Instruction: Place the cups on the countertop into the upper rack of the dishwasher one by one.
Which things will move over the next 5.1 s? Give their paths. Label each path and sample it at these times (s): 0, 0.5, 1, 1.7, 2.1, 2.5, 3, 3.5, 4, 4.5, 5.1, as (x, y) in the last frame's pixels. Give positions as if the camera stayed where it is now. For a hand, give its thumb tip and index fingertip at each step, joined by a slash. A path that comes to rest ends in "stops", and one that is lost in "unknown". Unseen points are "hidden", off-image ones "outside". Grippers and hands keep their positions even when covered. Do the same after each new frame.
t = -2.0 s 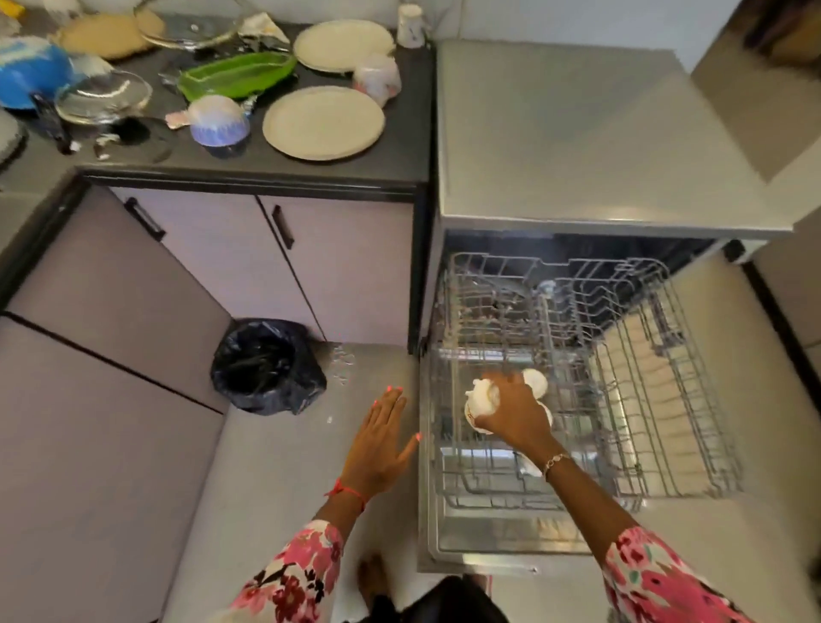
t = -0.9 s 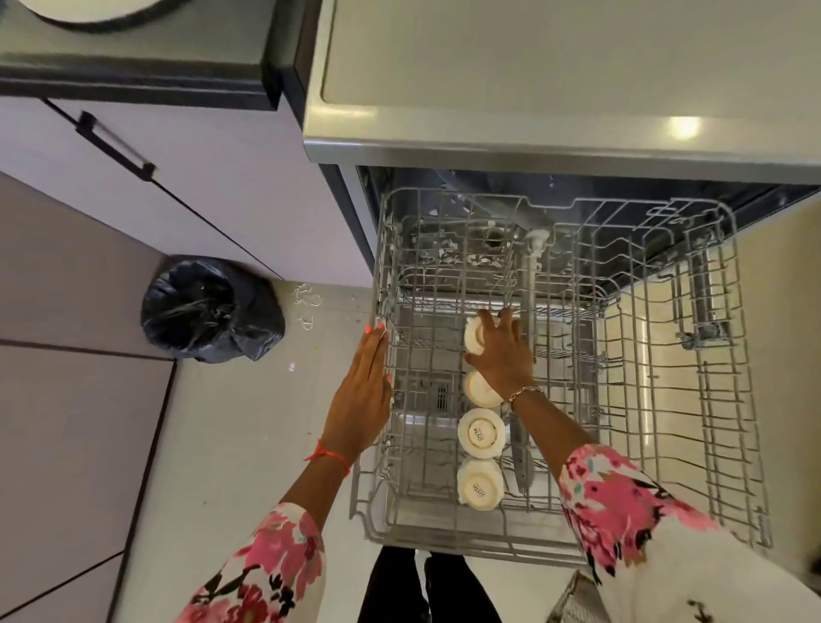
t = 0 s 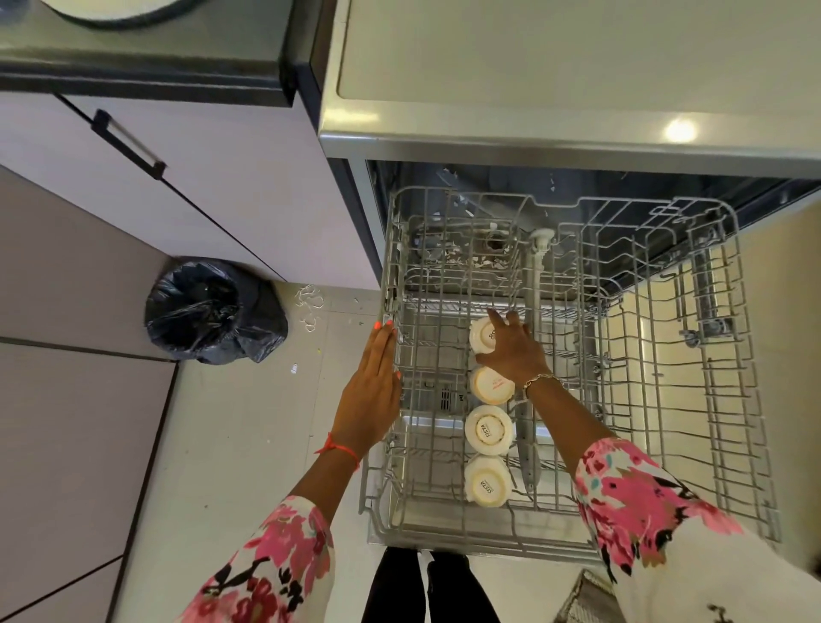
small white patterned cup: outside outside outside outside outside outside outside (161, 36) (291, 449) (504, 410) (499, 290)
left hand: (397, 372)/(393, 328) (380, 394)/(379, 347) (240, 357)/(248, 307) outside outside outside outside (54, 147)/(72, 103) (172, 506)/(205, 405) (406, 466)/(384, 380) (379, 354)/(389, 301)
right hand: (477, 358)/(491, 306) (479, 361)/(501, 311) (329, 319)/(345, 279) outside outside outside outside (123, 45)/outside (270, 482)/(291, 415) (500, 443)/(504, 381) (502, 302)/(501, 263)

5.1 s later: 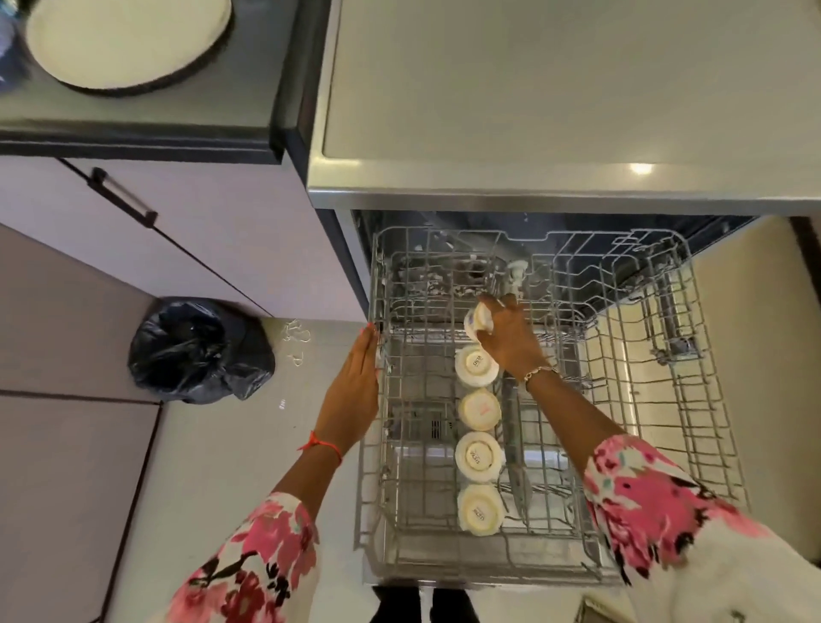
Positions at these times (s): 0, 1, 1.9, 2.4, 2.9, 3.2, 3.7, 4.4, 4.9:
left hand: (368, 386)/(376, 335) (377, 374)/(373, 329) (136, 467)/(151, 392) outside outside outside outside outside outside
right hand: (483, 331)/(479, 294) (461, 335)/(466, 294) (287, 368)/(303, 327) outside outside outside outside outside outside

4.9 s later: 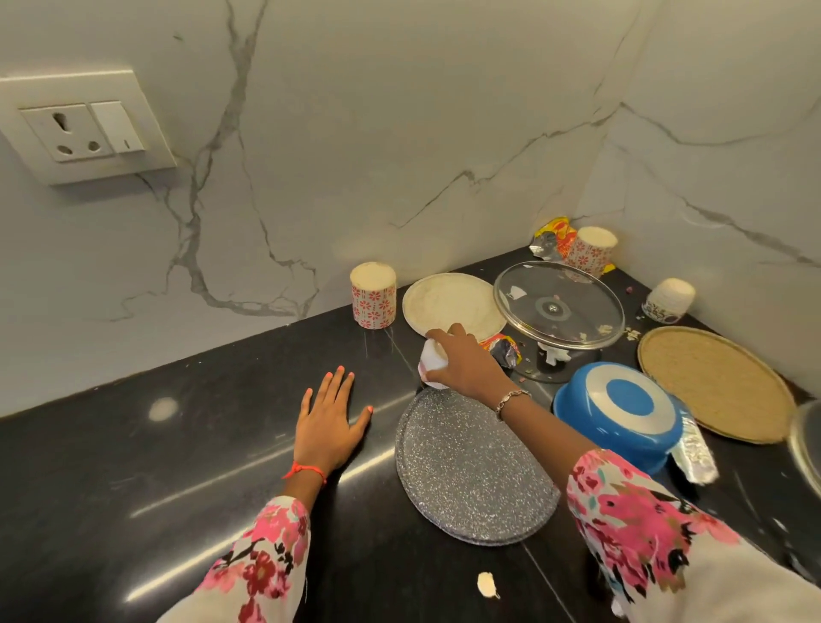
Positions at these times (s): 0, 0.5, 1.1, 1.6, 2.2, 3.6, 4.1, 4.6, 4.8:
small white teacup: (434, 364) (517, 540) outside hidden hidden hidden hidden hidden hidden
left hand: (369, 406)/(349, 370) (405, 495)/(374, 445) outside unknown
right hand: (423, 372)/(428, 336) (492, 552)/(507, 470) outside unknown

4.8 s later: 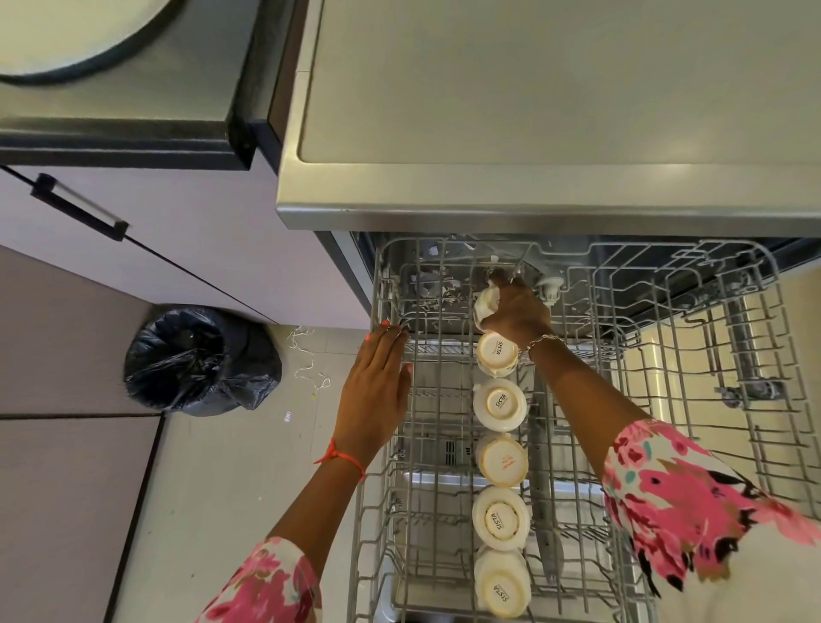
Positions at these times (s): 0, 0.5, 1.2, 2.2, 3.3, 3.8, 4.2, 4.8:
left hand: (409, 365)/(402, 336) (406, 368)/(403, 336) (20, 490)/(31, 417) outside outside outside outside outside
right hand: (485, 323)/(491, 279) (476, 323)/(501, 277) (4, 528)/(206, 339) outside outside outside outside outside

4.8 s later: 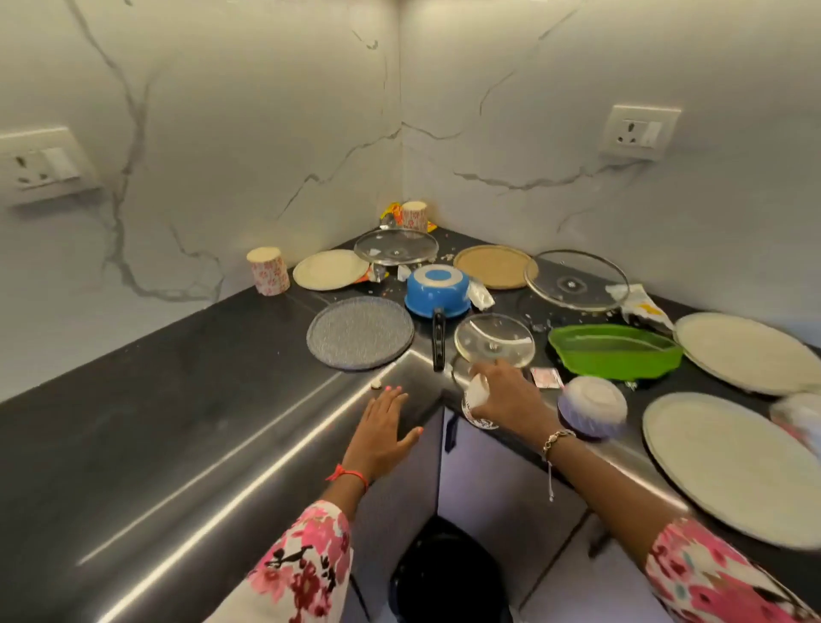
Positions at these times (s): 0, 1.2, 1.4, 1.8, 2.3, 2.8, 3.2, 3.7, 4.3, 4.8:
white cup with dark pattern: (478, 399) hidden hidden outside outside outside hidden hidden hidden hidden

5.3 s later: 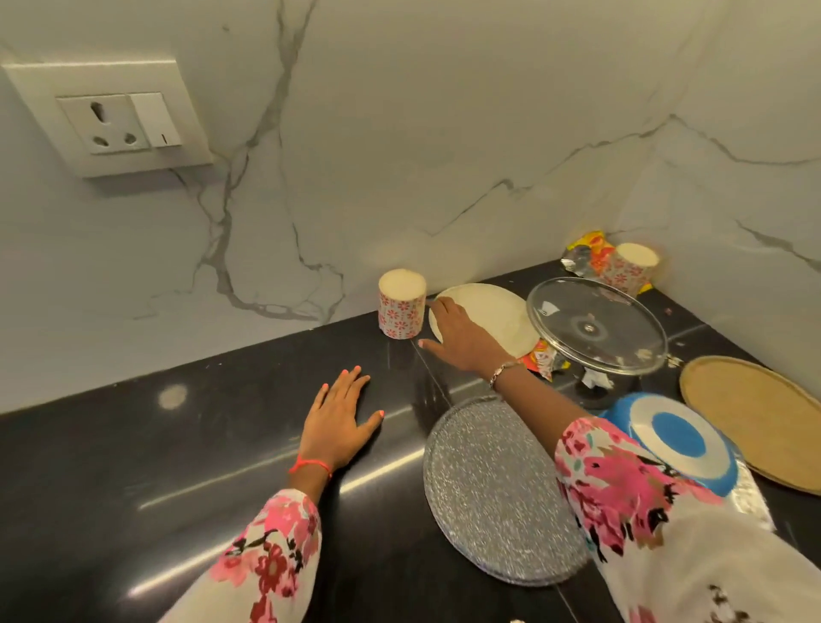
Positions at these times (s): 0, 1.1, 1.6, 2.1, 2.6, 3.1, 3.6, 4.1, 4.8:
red floral mug: (402, 303) (422, 354) outside hidden hidden hidden hidden hidden hidden
left hand: (381, 411)/(367, 372) (379, 407)/(361, 367) outside/(393, 611) unknown
right hand: (420, 338)/(429, 299) (408, 367)/(404, 310) outside unknown

